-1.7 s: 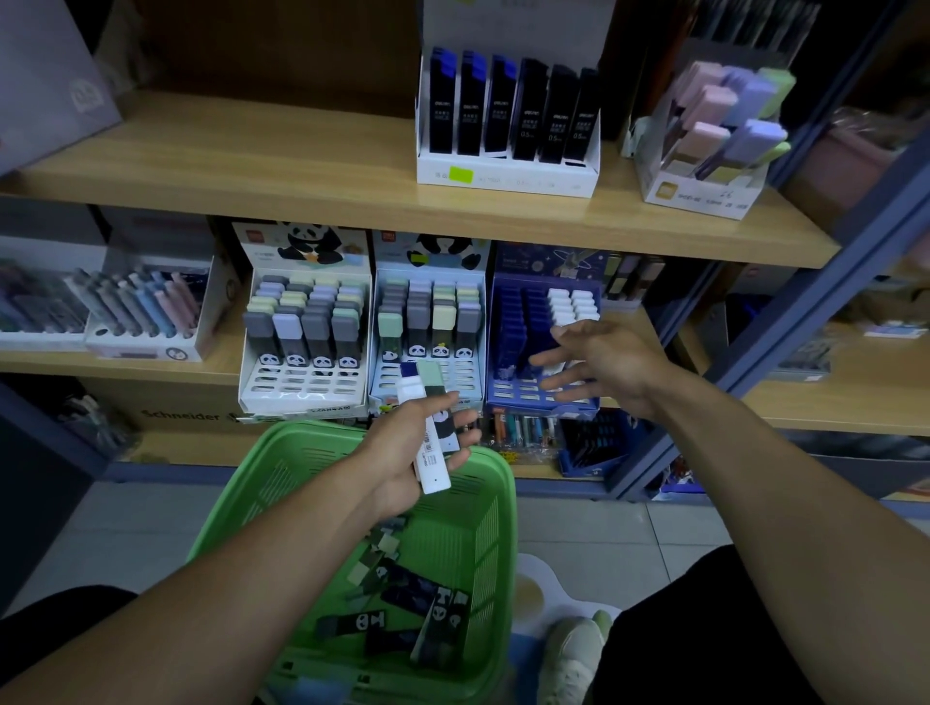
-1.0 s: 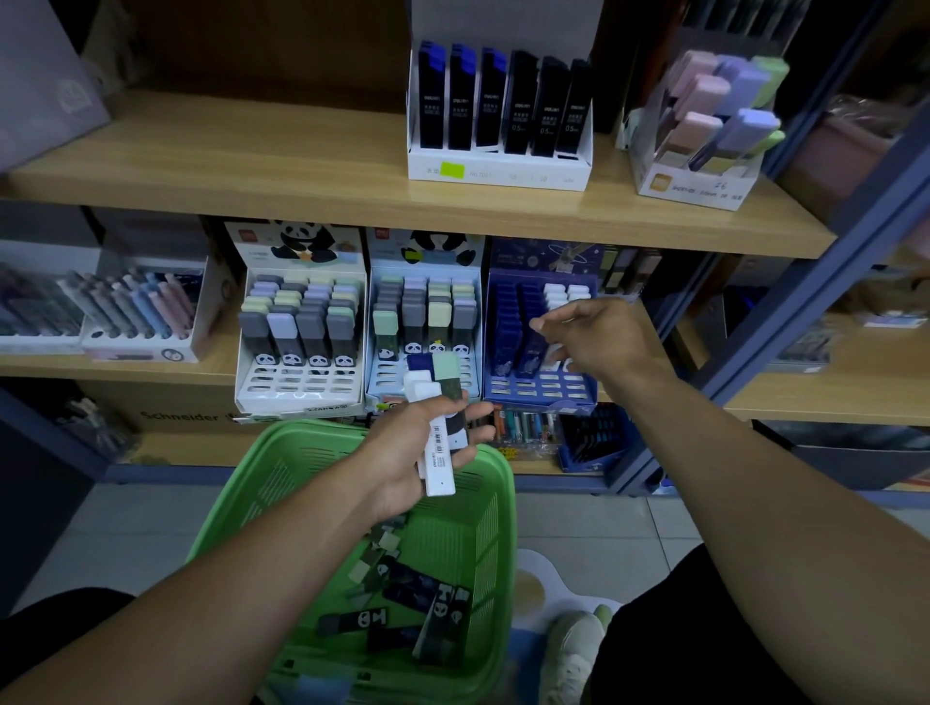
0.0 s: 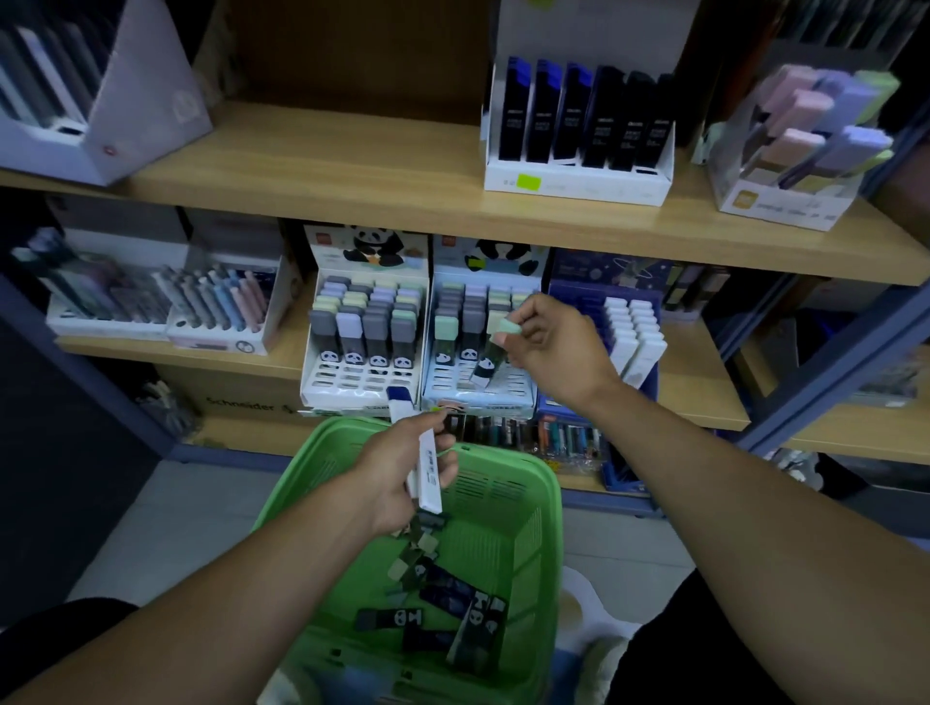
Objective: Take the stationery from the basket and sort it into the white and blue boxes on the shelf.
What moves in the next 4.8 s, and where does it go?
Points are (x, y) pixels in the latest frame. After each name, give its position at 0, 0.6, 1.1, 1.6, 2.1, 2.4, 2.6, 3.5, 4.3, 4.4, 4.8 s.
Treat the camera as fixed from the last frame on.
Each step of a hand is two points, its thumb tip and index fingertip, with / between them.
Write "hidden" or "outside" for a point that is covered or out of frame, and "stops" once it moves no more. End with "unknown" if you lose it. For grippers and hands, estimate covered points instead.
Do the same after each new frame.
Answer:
green-capped panda lead case: (493, 352) (470, 339) stops
white lead case: (429, 468) (441, 434) (442, 428) (474, 428) (593, 390) (651, 363) (631, 362) (618, 365) stops
white lead case: (405, 424) (417, 418) (423, 419) (445, 421) (534, 434) (555, 447) (552, 447) (565, 417) (627, 387) (653, 385) (648, 369)
dark blue lead case: (398, 395) (394, 375) (398, 382) (417, 386) (512, 396) (534, 404) (527, 404) (531, 404) (524, 410) (525, 414) (537, 422)
left hand: (451, 413)/(454, 428) (439, 394)/(453, 396) (458, 391)/(458, 391) (478, 411)/(477, 398) (526, 394)/(553, 403) (579, 418)/(578, 434) (580, 417)/(578, 432) (569, 417)/(577, 409) (525, 394)/(550, 397) (526, 396)/(540, 391) (541, 406)/(552, 408)
right hand: (499, 335)/(510, 331) (480, 322)/(475, 317) (486, 314)/(472, 318) (457, 381)/(466, 382) (603, 353)/(603, 352) (654, 342)/(658, 333) (635, 349)/(637, 334) (627, 350)/(628, 344) (642, 344)/(645, 349) (661, 347)/(670, 349) (656, 353)/(665, 349)

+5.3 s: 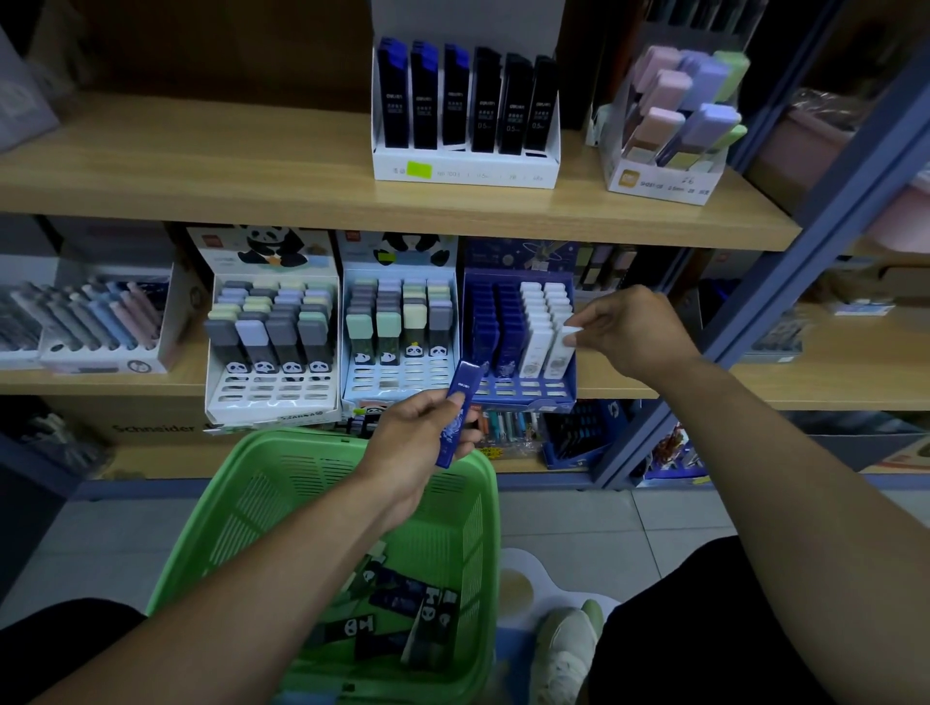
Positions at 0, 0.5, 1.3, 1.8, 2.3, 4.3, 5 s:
dark blue lead case: (458, 414) (460, 415) (505, 403) (498, 366) (487, 358) (492, 351) hidden
left hand: (455, 399)/(468, 396) (460, 402)/(467, 399) (515, 392)/(508, 389) (490, 372)/(490, 354) (467, 379)/(478, 341) (339, 624)/(340, 607) unknown
right hand: (567, 340)/(569, 327) (568, 332)/(572, 329) (552, 330)/(554, 331) (508, 352)/(518, 342) (501, 350)/(502, 337) (413, 566)/(402, 566) unknown

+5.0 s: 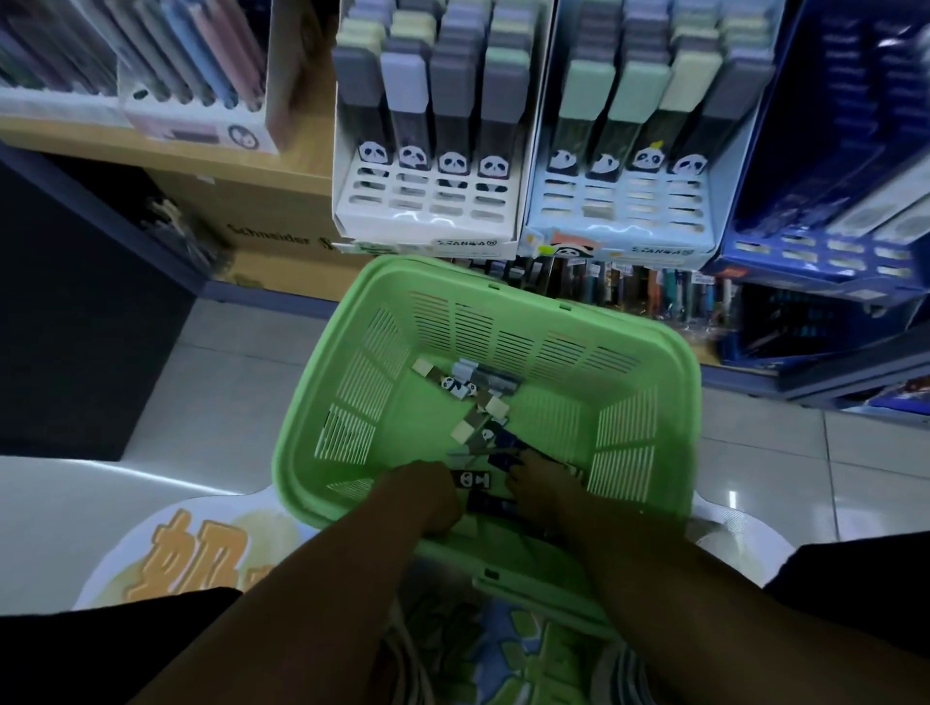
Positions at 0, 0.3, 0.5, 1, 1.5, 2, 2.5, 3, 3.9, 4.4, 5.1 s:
white lead case: hidden hidden hidden hidden (510, 452) (511, 368) (562, 176) (558, 170) (550, 159) (665, 277) outside
grey-capped panda lead case: hidden hidden hidden hidden hidden hidden hidden hidden (513, 245) (585, 316) (809, 259)
green-capped panda lead case: hidden hidden hidden hidden hidden hidden hidden hidden (482, 219) (563, 303) (772, 287)
green-capped panda lead case: hidden hidden hidden hidden hidden hidden hidden hidden (456, 214) (536, 294) (737, 289)
dark blue lead case: hidden hidden hidden hidden hidden (491, 355) (493, 134) (456, 96) (393, 83) (564, 131) (790, 145)
dark blue lead case: hidden hidden hidden hidden hidden hidden hidden hidden (380, 130) (533, 165) (731, 217)
dark navy lead case: (493, 504) (490, 491) (486, 480) (494, 480) (503, 481) (487, 492) stops

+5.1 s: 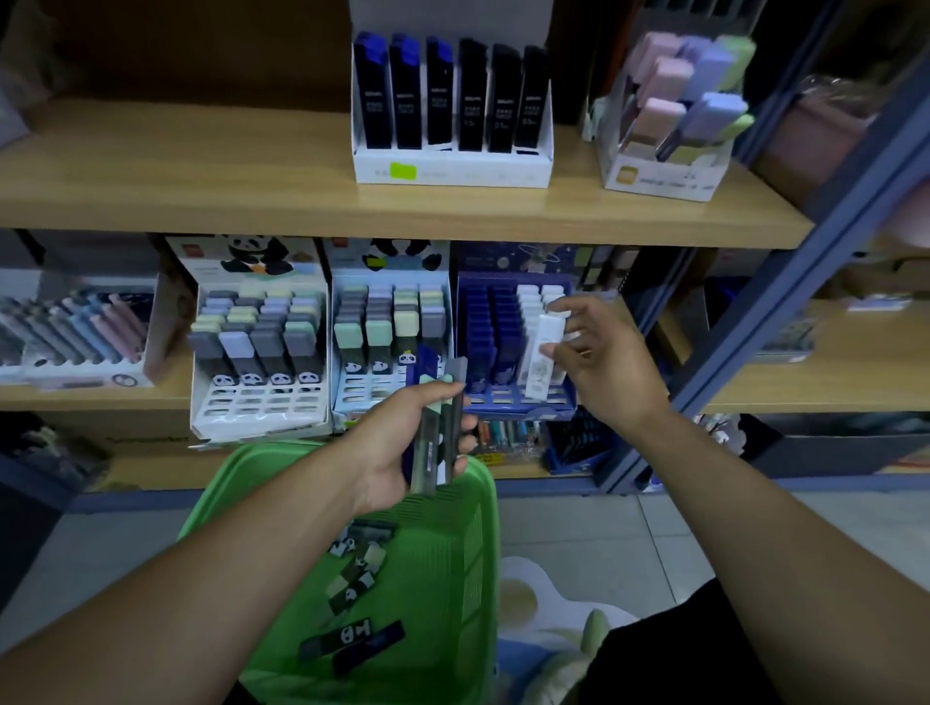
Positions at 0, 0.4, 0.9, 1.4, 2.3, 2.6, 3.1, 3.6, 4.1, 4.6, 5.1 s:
grey-capped panda lead case: (456, 414) (451, 410) (459, 408) (465, 415) (443, 374) (412, 371) (346, 373) (398, 339) (381, 351) (377, 351) (387, 347)
green-capped panda lead case: (443, 432) (442, 431) (449, 429) (456, 431) (409, 436) (369, 449) (347, 450) (356, 447) (359, 435) (346, 438) (366, 421)
green-capped panda lead case: (426, 436) (426, 435) (433, 435) (442, 437) (392, 447) (354, 458) (332, 460) (344, 449) (349, 440) (333, 449) (340, 428)
dark blue lead case: (427, 363) (423, 362) (429, 360) (433, 365) (376, 370) (331, 384) (306, 377) (304, 383) (307, 381) (297, 383) (300, 388)
dark blue lead case: (411, 400) (409, 404) (417, 437) (426, 436) (364, 395) (322, 404) (302, 410) (320, 439) (329, 434) (317, 447) (308, 428)
left hand: (469, 386)/(475, 407) (466, 385)/(475, 403) (459, 374)/(481, 401) (463, 373)/(485, 404) (426, 405)/(440, 408) (380, 409)/(395, 411) (353, 396)/(366, 402) (345, 391)/(363, 405) (334, 378)/(359, 392) (357, 394)/(360, 401) (366, 401)/(374, 397)
right hand: (545, 343)/(546, 309) (543, 354)/(545, 342) (543, 354)/(540, 346) (549, 344)/(550, 336) (459, 338)/(457, 342) (439, 339)/(439, 333) (403, 336)/(391, 329) (428, 320)/(430, 305) (407, 334)/(403, 328) (402, 340)/(398, 332) (425, 315)/(415, 317)

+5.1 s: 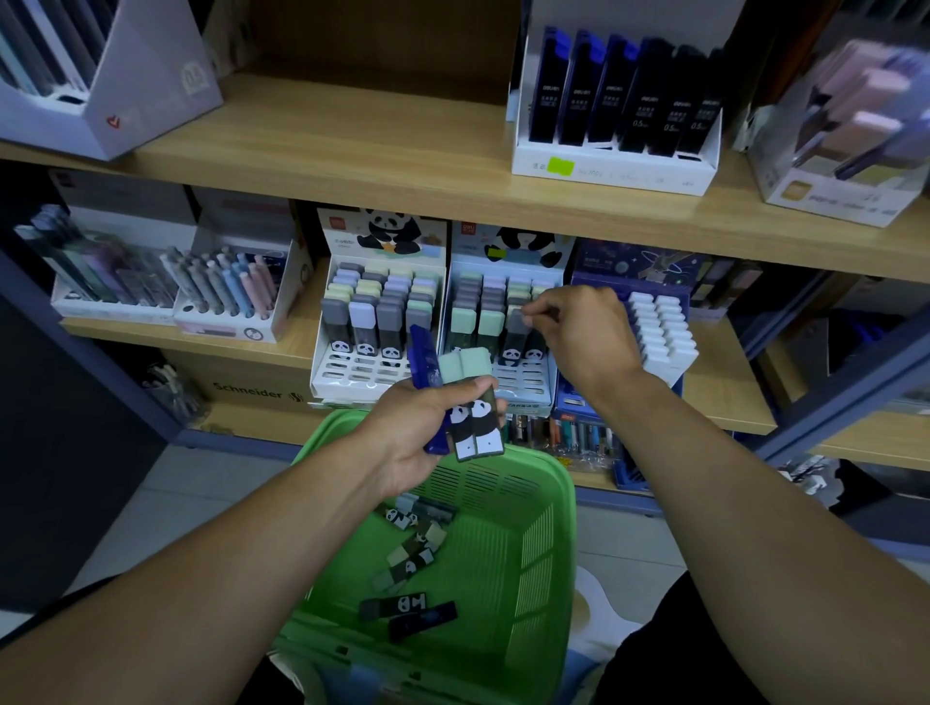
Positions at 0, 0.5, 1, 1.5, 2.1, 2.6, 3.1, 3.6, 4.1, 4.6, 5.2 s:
green-capped panda lead case: (482, 404) (488, 405) (551, 330) (542, 339) hidden hidden hidden hidden hidden (542, 339) (542, 339)
green-capped panda lead case: (458, 407) (459, 409) (458, 409) (457, 405) (467, 403) (478, 347) (459, 333) stops
dark blue lead case: (426, 363) (434, 361) (422, 360) (423, 361) (436, 367) (392, 381) (381, 379) (394, 372) (410, 375) (564, 362) (622, 373)
dark blue lead case: (429, 403) (428, 402) (425, 402) (422, 402) (422, 399) (379, 402) (364, 403) (364, 401) (373, 404) (484, 412) (516, 410)
left hand: (489, 385)/(489, 383) (504, 391)/(492, 381) (460, 383)/(474, 387) (453, 378)/(467, 384) (475, 380)/(475, 383) (403, 366)/(424, 374) (378, 367)/(399, 364) (398, 359)/(409, 366) (408, 373)/(420, 374) (513, 378)/(526, 383) (530, 392)/(540, 389)
right hand: (541, 310)/(530, 311) (482, 369)/(487, 367) (556, 315)/(558, 308) (548, 324)/(548, 318) (506, 322)/(504, 322) (505, 317)/(508, 315) (471, 321)/(465, 312) (480, 313)/(473, 308) (473, 320)/(458, 311) (575, 327)/(577, 305) (622, 360)/(634, 351)

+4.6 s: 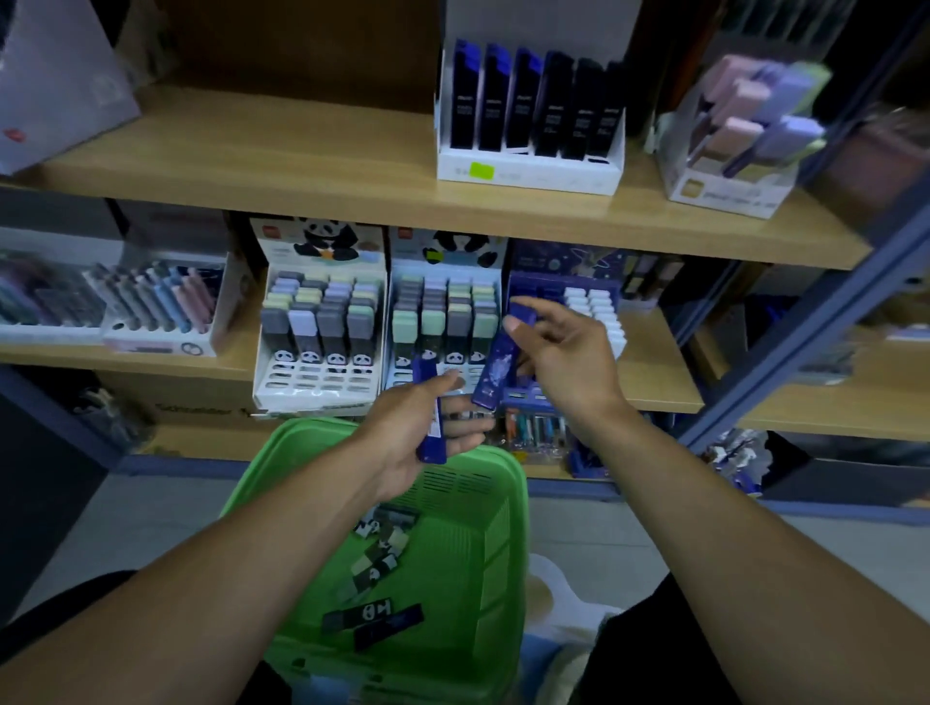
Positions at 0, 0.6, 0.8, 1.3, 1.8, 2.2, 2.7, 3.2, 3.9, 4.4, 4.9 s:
dark blue lead case: (503, 356) (558, 364) (559, 365) (556, 362) (555, 364) hidden hidden hidden hidden hidden hidden
dark blue lead case: (429, 410) (461, 406) (454, 404) (471, 404) (474, 400) (506, 385) (526, 365) (528, 367) hidden hidden hidden
left hand: (455, 374)/(469, 379) (472, 387)/(483, 384) (468, 379)/(476, 379) (492, 389)/(491, 390) (473, 396)/(484, 382) (500, 389)/(509, 369) (492, 399)/(507, 347) (505, 408)/(507, 355) (504, 439)/(512, 421) (331, 616)/(330, 592) (342, 644)/(354, 618)
right hand: (510, 322)/(511, 302) (557, 351)/(567, 342) (564, 351)/(571, 346) (574, 335)/(566, 325) (563, 348)/(558, 332) (515, 365)/(525, 349) (537, 358)/(527, 333) (540, 359)/(538, 351) (512, 341)/(503, 328) (400, 593)/(373, 562) (354, 632)/(345, 575)

